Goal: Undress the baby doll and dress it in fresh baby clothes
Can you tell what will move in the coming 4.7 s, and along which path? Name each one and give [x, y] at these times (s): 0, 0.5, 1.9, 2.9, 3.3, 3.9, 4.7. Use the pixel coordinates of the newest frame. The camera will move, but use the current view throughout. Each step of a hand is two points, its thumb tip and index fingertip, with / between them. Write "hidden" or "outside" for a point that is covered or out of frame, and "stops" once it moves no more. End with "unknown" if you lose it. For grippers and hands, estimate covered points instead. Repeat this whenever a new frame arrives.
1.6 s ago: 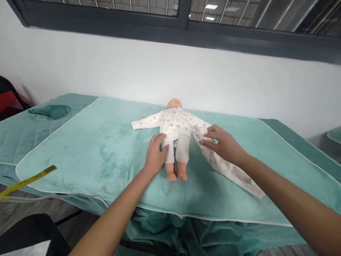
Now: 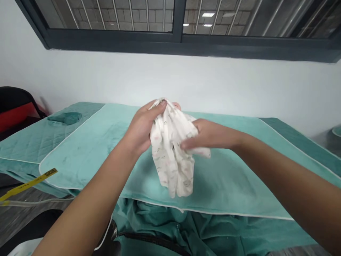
white printed baby pants: [173, 148] [178, 155] [165, 167] [178, 183] [180, 175] [178, 163] [173, 154]
left hand: [171, 103]/[172, 110] [179, 121]/[180, 120] [170, 147]/[173, 142] [189, 166]/[187, 163] [187, 167]/[188, 156] [177, 149]/[178, 146] [175, 137]/[173, 134]
right hand: [180, 147]/[181, 144] [182, 116]/[171, 126] [174, 161]/[167, 157] [187, 167]/[185, 165] [190, 159]/[186, 156] [189, 154]/[187, 152] [190, 140]/[190, 142]

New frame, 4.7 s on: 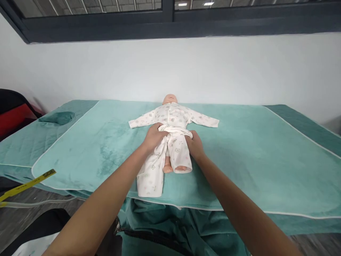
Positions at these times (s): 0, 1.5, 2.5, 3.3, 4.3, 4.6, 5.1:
white printed baby pants: [166, 151] [167, 148] [177, 147] [176, 149] [170, 173] [170, 173] [171, 166]
left hand: [168, 133]/[167, 130] [169, 118]/[171, 118] [172, 128]/[175, 127] [168, 130]/[171, 130] [163, 175]/[161, 171] [163, 171]/[161, 165] [163, 166]/[161, 159]
right hand: [186, 135]/[186, 137] [167, 129]/[165, 127] [170, 124]/[168, 126] [167, 131]/[169, 131] [165, 162]/[170, 155] [167, 160]/[170, 156] [168, 154]/[173, 155]

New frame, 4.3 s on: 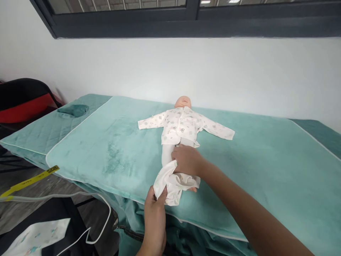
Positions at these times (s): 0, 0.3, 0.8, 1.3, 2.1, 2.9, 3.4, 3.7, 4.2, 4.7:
white printed baby pants: [174, 183] [174, 182] [176, 176] [174, 173] [175, 160] [177, 159] stops
left hand: [167, 186]/[165, 180] [169, 183]/[166, 174] [168, 177]/[167, 167] [160, 161]/[160, 158] [155, 146]/[155, 138] [157, 127]/[157, 131] [159, 143]/[160, 143] [160, 153]/[162, 152] [163, 155]/[161, 155] [164, 150]/[162, 153]
right hand: [171, 171]/[176, 164] [172, 169]/[176, 165] [175, 164]/[181, 166] [174, 170]/[175, 164] [180, 149]/[181, 145] [208, 130]/[210, 134] [199, 146]/[199, 147] [190, 155]/[191, 154] [191, 148]/[193, 151] [191, 143]/[191, 135]

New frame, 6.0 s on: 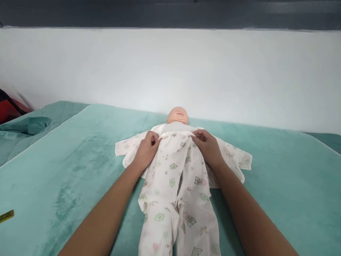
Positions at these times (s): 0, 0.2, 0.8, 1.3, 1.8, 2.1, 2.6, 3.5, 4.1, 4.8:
white printed baby pants: [177, 193] [178, 194] [178, 200] [180, 199] [180, 196] [182, 199] [178, 197] [180, 196] stops
left hand: [161, 138]/[157, 143] [162, 144]/[158, 151] [154, 164]/[160, 160] [158, 160]/[155, 159] [161, 152]/[157, 151] [160, 151]/[158, 150] [159, 151]/[156, 146] [163, 155]/[168, 158] [163, 151]/[165, 148] [163, 151]/[162, 150]
right hand: [192, 137]/[193, 137] [194, 138]/[199, 145] [200, 166]/[199, 161] [199, 160]/[198, 158] [194, 156]/[205, 157] [195, 151]/[200, 150] [196, 152]/[197, 149] [195, 157]/[192, 146] [193, 157]/[192, 148] [192, 153]/[189, 151]

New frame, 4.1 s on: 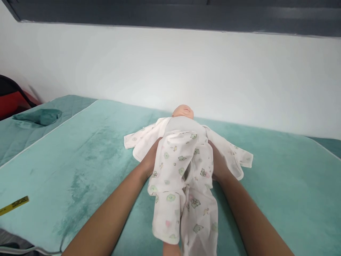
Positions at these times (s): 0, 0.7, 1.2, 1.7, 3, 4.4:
white printed baby pants: [183, 186] [185, 187] [184, 189] [180, 187] [182, 175] [187, 179]
left hand: [170, 146]/[171, 143] [169, 145]/[169, 145] [165, 142]/[168, 135] [169, 133]/[169, 137] [167, 121]/[166, 123] [170, 145]/[171, 140]
right hand: [197, 152]/[197, 145] [196, 149]/[194, 148] [207, 144]/[205, 139] [197, 146]/[198, 145] [194, 123]/[198, 127] [199, 147]/[193, 142]

